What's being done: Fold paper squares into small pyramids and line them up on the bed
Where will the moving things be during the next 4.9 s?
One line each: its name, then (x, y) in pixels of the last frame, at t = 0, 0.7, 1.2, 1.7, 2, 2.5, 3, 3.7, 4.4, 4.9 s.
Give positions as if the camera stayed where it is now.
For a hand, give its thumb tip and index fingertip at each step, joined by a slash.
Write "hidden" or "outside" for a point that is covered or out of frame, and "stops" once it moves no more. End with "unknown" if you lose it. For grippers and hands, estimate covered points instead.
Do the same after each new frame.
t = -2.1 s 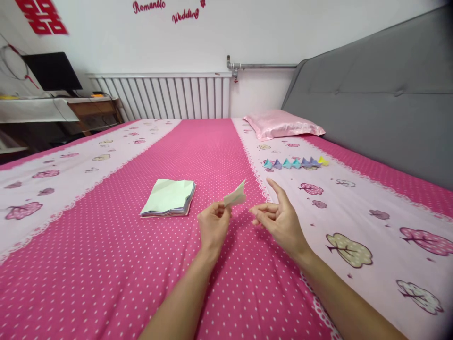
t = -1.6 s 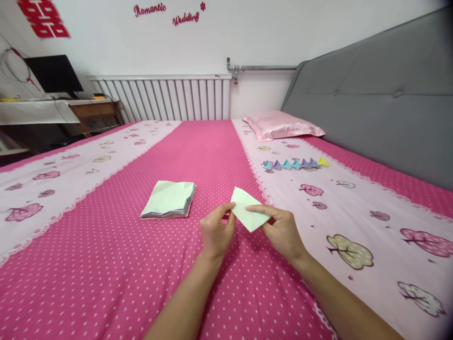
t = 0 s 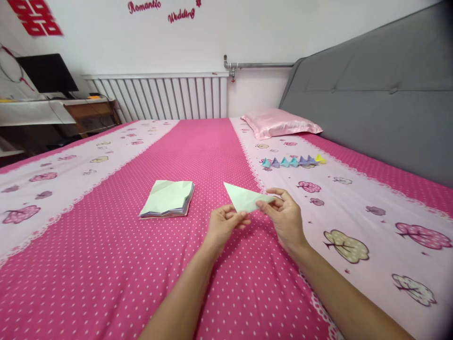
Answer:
pale green folded paper: (246, 199) (241, 199) (234, 200) (251, 219) (250, 219) (255, 214) (259, 212) (249, 220) (249, 224) (244, 229)
left hand: (249, 212)/(244, 203) (245, 210)/(244, 214) (231, 201)/(235, 207) (245, 211)/(247, 218) (245, 210)/(248, 218) (244, 210)/(245, 221) (246, 207)/(251, 205) (245, 218)/(249, 204) (246, 221)/(248, 207) (246, 231)/(239, 213)
right hand: (258, 203)/(265, 193) (264, 198)/(261, 205) (264, 202)/(255, 199) (259, 206)/(257, 196) (259, 205)/(256, 197) (258, 210)/(253, 195) (254, 211)/(255, 210) (256, 213)/(247, 207) (251, 223)/(246, 211) (250, 231)/(240, 212)

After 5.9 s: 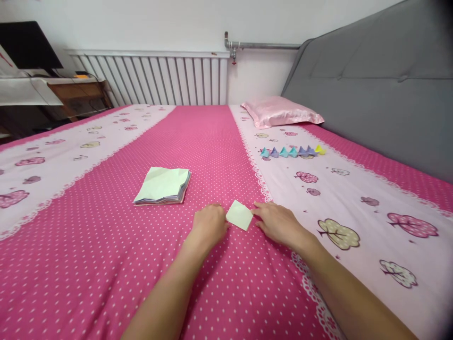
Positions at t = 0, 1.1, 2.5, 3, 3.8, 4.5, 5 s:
pale green folded paper: (239, 215) (242, 214) (239, 214) (240, 214) (239, 197) (238, 201) (239, 201)
left hand: (227, 223)/(223, 223) (234, 218)/(239, 215) (228, 210)/(229, 209) (225, 213)/(230, 211) (237, 211)/(238, 201) (241, 209)/(240, 205) (240, 207)/(243, 206)
right hand: (260, 220)/(251, 215) (248, 222)/(239, 210) (244, 209)/(241, 207) (258, 210)/(243, 207) (247, 200)/(241, 200) (245, 205)/(241, 188) (245, 204)/(239, 202)

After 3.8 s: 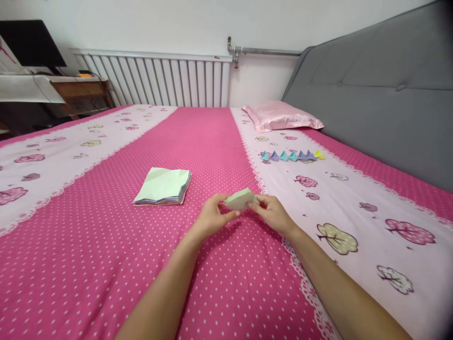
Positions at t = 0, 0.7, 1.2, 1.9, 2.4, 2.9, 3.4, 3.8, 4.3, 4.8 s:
pale green folded paper: (240, 199) (239, 204) (240, 204) (244, 202) (241, 203) (238, 203) (236, 205) (241, 204) (248, 202) (250, 204)
left hand: (237, 214)/(239, 204) (241, 212)/(241, 208) (240, 210)/(243, 208) (239, 210)/(246, 202) (244, 205)/(243, 208) (242, 206)/(240, 209) (240, 205)/(238, 209) (243, 207)/(242, 210) (242, 206)/(242, 211) (240, 201)/(241, 210)
right hand: (248, 203)/(242, 202) (246, 208)/(242, 191) (246, 207)/(239, 205) (244, 208)/(245, 203) (244, 206)/(245, 192) (249, 202)/(249, 189) (249, 201)/(251, 190) (245, 208)/(242, 200) (246, 206)/(244, 202) (247, 206)/(245, 203)

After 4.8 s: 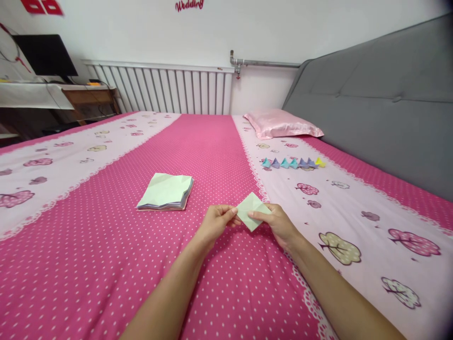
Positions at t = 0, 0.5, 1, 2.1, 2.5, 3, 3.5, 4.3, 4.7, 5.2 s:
pale green folded paper: (252, 211) (249, 205) (248, 202) (252, 204) (249, 201) (247, 203) (243, 199) (239, 203) (239, 202) (237, 206)
left hand: (242, 208)/(243, 217) (249, 213)/(247, 213) (247, 212)/(245, 212) (245, 208)/(252, 211) (244, 208)/(248, 203) (242, 207)/(246, 200) (245, 211)/(246, 206) (244, 209)/(243, 199) (247, 211)/(249, 208) (244, 210)/(247, 207)
right hand: (249, 213)/(247, 210) (248, 207)/(245, 205) (253, 204)/(257, 191) (251, 208)/(248, 204) (254, 208)/(272, 186) (256, 206)/(261, 193) (263, 202)/(262, 193) (252, 209)/(247, 202) (253, 208)/(247, 205) (254, 208)/(252, 206)

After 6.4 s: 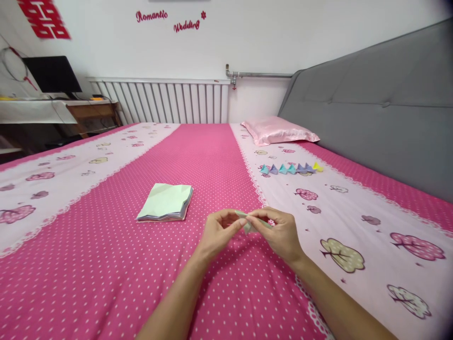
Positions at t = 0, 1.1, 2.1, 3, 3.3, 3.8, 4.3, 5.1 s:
left hand: (248, 223)/(249, 218) (249, 220)/(250, 216) (234, 213)/(236, 211) (246, 217)/(245, 217) (254, 224)/(255, 215) (239, 214)/(237, 197) (246, 219)/(241, 201) (257, 226)/(258, 227)
right hand: (251, 218)/(247, 219) (252, 213)/(252, 213) (247, 217)/(240, 208) (245, 221)/(243, 209) (253, 219)/(245, 212) (251, 223)/(236, 211) (248, 218)/(248, 197) (252, 212)/(249, 212)

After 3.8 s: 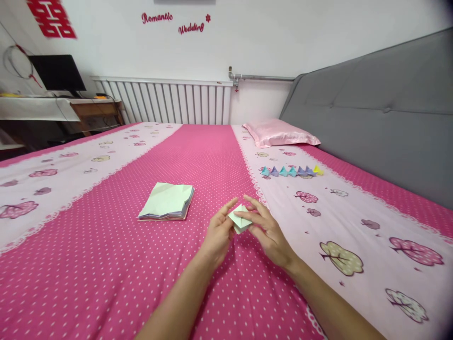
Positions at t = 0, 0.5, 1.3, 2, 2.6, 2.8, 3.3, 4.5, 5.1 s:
pale green folded paper: (241, 218) (242, 220) (251, 221) (253, 220) (249, 229) (251, 229) (247, 219) (247, 224) (240, 227)
left hand: (240, 214)/(238, 198) (247, 219)/(242, 201) (258, 226)/(258, 228) (261, 231)/(263, 242) (244, 220)/(248, 223) (246, 223)/(247, 224) (243, 216)/(239, 219) (245, 216)/(247, 222) (242, 217)/(244, 225)
right hand: (251, 224)/(238, 211) (249, 218)/(249, 197) (253, 213)/(250, 213) (254, 210)/(255, 221) (247, 223)/(247, 222) (248, 222)/(255, 218) (244, 227)/(245, 207) (241, 230)/(248, 215) (249, 246)/(239, 230)

